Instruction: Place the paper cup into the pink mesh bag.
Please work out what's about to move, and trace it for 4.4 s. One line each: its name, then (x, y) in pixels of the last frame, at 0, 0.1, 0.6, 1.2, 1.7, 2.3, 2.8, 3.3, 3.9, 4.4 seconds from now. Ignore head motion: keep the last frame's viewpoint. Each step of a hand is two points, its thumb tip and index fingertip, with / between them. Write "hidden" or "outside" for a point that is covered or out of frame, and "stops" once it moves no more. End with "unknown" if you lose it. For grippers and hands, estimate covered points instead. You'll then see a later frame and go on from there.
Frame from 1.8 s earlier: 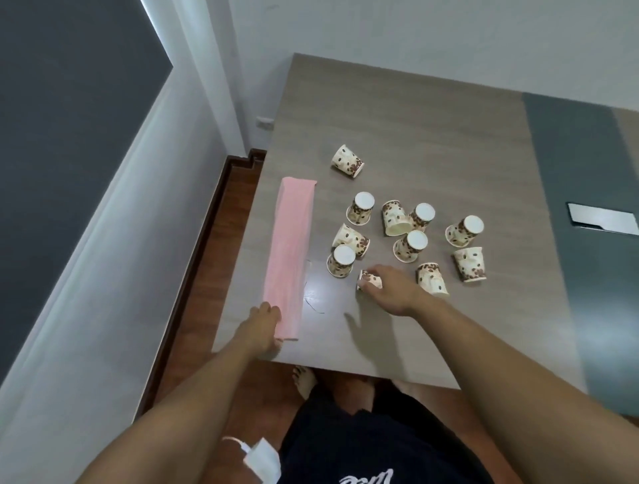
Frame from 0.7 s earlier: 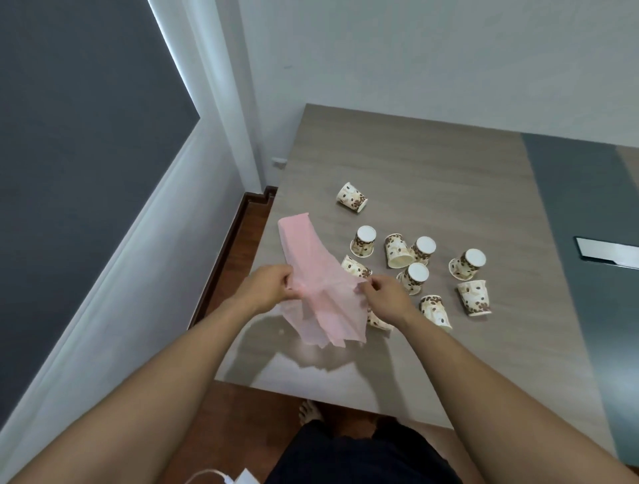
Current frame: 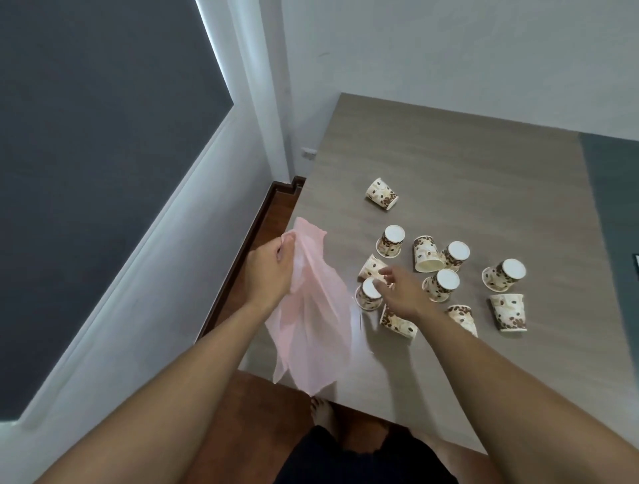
pink mesh bag: (312, 311) (308, 314) (306, 322) (356, 309) (370, 316) (362, 314) (340, 334) (351, 330) (365, 321) (399, 323)
patterned paper cup: (369, 293) (370, 293) (363, 303) (399, 263) (374, 297) (344, 297) (334, 308) (344, 306) hidden hidden
patterned paper cup: (398, 322) (398, 322) (398, 322) (398, 322) (398, 322) (398, 322) (398, 327) (400, 305) (389, 318) hidden
left hand: (286, 236)/(280, 266) (285, 239)/(274, 274) (286, 251)/(271, 292) (347, 232)/(332, 259) (382, 258)/(362, 273) (354, 268)/(334, 277) (335, 279)/(316, 295) (337, 261)/(329, 285) (388, 266)/(381, 282) (416, 268)/(401, 291)
right hand: (374, 281)/(379, 275) (369, 295)/(373, 274) (361, 308)/(370, 289) (416, 244)/(398, 249) (384, 272)/(376, 285) (421, 271)/(408, 278) (404, 343)/(406, 320) (414, 307)/(402, 311) (377, 322)/(382, 306) (465, 315)/(488, 334)

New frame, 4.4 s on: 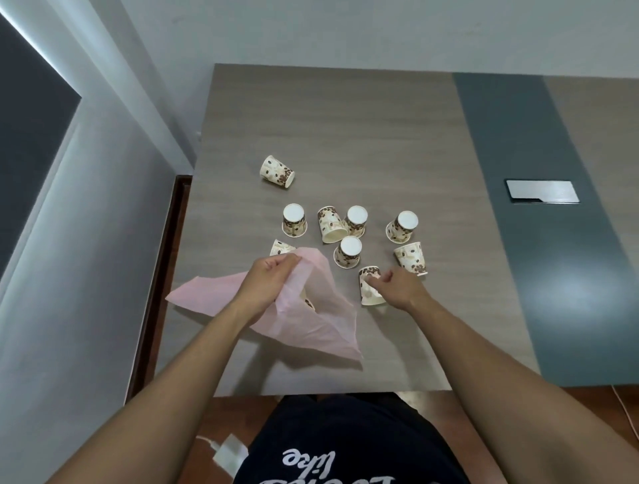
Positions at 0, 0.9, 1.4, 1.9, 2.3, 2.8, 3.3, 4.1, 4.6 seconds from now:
pink mesh bag: (295, 311) (326, 299) (321, 291) (321, 294) (338, 295) (343, 299) (349, 309) (324, 306) (324, 299)
patterned paper cup: (371, 285) (378, 266) (338, 276) (337, 287) (347, 282) (354, 279) hidden hidden hidden
patterned paper cup: (410, 258) (410, 258) (410, 258) (410, 258) (408, 255) (398, 282) (384, 283) (334, 288) (331, 287)
left hand: (298, 253)/(295, 277) (318, 245)/(325, 248) (320, 238)/(330, 244) (319, 247)/(329, 248) (324, 251)/(327, 253) (312, 268)/(338, 230) (351, 244)/(333, 256) (324, 241)/(318, 265) (301, 248)/(295, 270)
right hand: (366, 279)/(387, 292) (378, 268)/(386, 272) (337, 278)/(334, 281) (327, 283)/(326, 282) (405, 248)/(404, 240) (397, 283)/(408, 273) (387, 265)/(393, 280) (320, 310)/(316, 313) (359, 238)/(355, 237)

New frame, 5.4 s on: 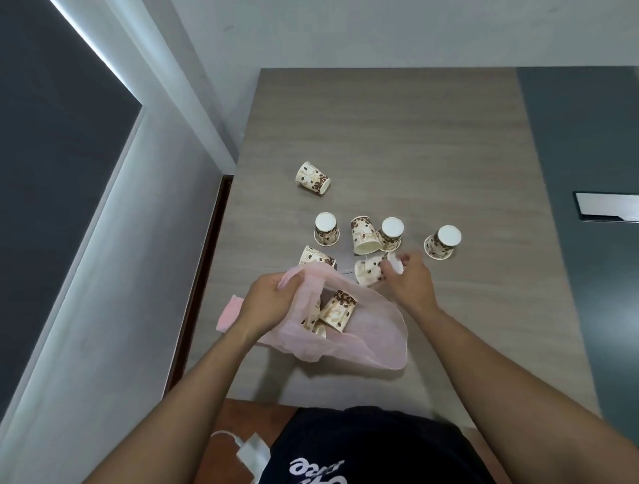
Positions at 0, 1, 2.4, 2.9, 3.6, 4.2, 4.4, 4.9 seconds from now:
pink mesh bag: (324, 327) (277, 326) (274, 289) (269, 283) (273, 262) (278, 265) (274, 253) (275, 246)
patterned paper cup: (376, 268) (298, 314) hidden hidden hidden hidden hidden hidden
patterned paper cup: (316, 259) (316, 259) (316, 248) (272, 238) (276, 285) hidden hidden hidden
patterned paper cup: (313, 179) (313, 179) (313, 179) (313, 179) (313, 179) (313, 179) (309, 177) (317, 192)
left hand: (297, 273)/(291, 300) (266, 266)/(282, 274) (248, 235)/(264, 244) (232, 209)/(251, 222) (242, 204)/(260, 214) (236, 201)/(252, 208) (236, 193)/(251, 201) (237, 194)/(249, 200)
right hand: (385, 262)/(398, 261) (285, 309)/(288, 312) (309, 257)/(326, 254) (279, 242)/(278, 251) (269, 298)/(268, 303) (303, 187)/(301, 199) (304, 179)/(305, 179) (310, 198)/(300, 185)

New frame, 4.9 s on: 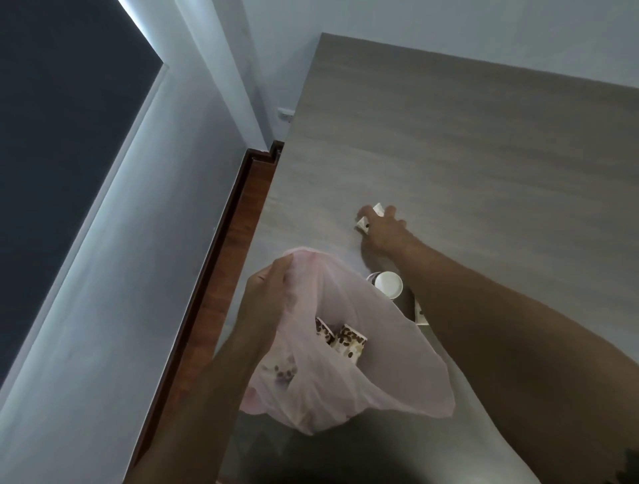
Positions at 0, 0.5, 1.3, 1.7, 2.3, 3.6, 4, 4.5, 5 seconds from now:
pink mesh bag: (334, 349) (352, 373) outside outside outside outside (469, 469) (479, 455) (465, 443)
patterned paper cup: (370, 219) (384, 232) (371, 378) hidden hidden hidden hidden hidden hidden
patterned paper cup: (469, 311) (469, 311) (469, 311) (469, 311) (469, 311) (469, 311) (469, 311) (465, 310) (488, 309)
left hand: (287, 254)/(303, 268) (300, 269)/(324, 276) (410, 386)/(411, 413) (443, 401)/(435, 408) (464, 406)/(475, 425) (496, 384)/(521, 392) (460, 364)/(497, 380) (442, 355)/(481, 367) (416, 346)/(438, 345)
right hand: (370, 242)/(359, 220) (374, 257)/(414, 215) (365, 423)/(361, 403) (480, 417)/(473, 423) (543, 353)/(552, 318) (433, 426)/(419, 393) (473, 390)/(451, 396) (467, 329)/(473, 290) (501, 322)/(517, 302)

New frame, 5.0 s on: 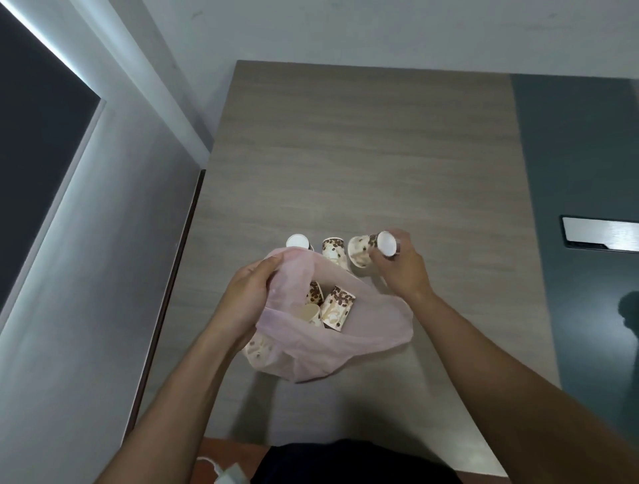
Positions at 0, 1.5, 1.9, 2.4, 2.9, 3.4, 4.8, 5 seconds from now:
pink mesh bag: (319, 321) (285, 322) (281, 321) (287, 326) (277, 322) (261, 333) (239, 338) (238, 346)
patterned paper cup: (334, 252) (343, 252) (358, 261) (345, 243) (281, 306) hidden hidden hidden
patterned paper cup: (299, 244) (299, 244) (299, 244) (299, 244) (299, 244) (299, 244) (302, 239) (273, 286)
left hand: (274, 256)/(295, 256) (267, 267)/(286, 265) (256, 269)/(273, 266) (250, 266)/(270, 265) (240, 263)/(261, 268) (225, 274)/(244, 284) (192, 282)/(219, 281) (190, 279)/(219, 278)
right hand: (372, 251)/(385, 235) (334, 244)/(336, 239) (336, 279)/(340, 270) (339, 253)/(349, 242) (255, 337)/(274, 311) (277, 272)/(279, 296) (318, 231)/(315, 237) (290, 262)/(271, 274)

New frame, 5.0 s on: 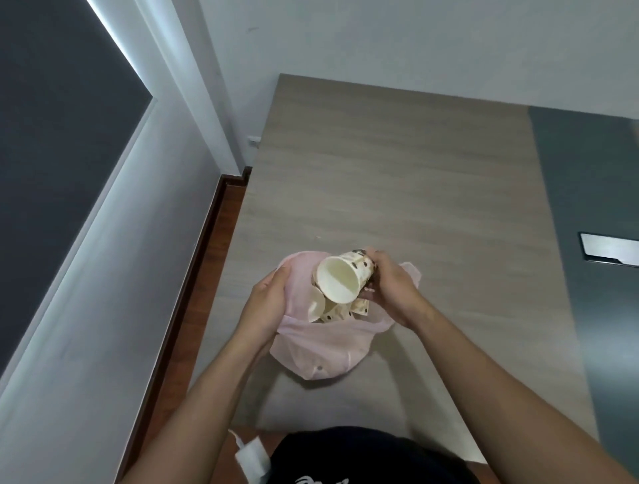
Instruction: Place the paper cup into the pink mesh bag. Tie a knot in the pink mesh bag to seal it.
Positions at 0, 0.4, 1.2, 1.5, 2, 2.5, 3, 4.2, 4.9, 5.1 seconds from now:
pink mesh bag: (324, 324) (323, 337) (346, 308) (342, 331) (336, 308) (353, 286) (367, 295) (370, 334) (360, 348) (357, 337)
patterned paper cup: (344, 274) (326, 325) hidden hidden hidden hidden hidden hidden hidden hidden
left hand: (284, 259)/(302, 261) (304, 279)/(322, 286) (280, 245)/(299, 228) (335, 254)/(349, 250) (231, 289)/(251, 287) (230, 247)/(251, 235) (272, 248)/(279, 244) (355, 311)/(341, 317) (402, 298)/(370, 263) (395, 300)/(381, 301)
right hand: (368, 251)/(349, 261) (313, 305)/(329, 332) (391, 322)/(430, 321) (350, 279)/(378, 244) (458, 250)/(459, 262) (504, 253)/(491, 266) (511, 261)/(521, 265) (450, 266)/(450, 274) (419, 259)/(410, 273) (410, 249)/(387, 279)

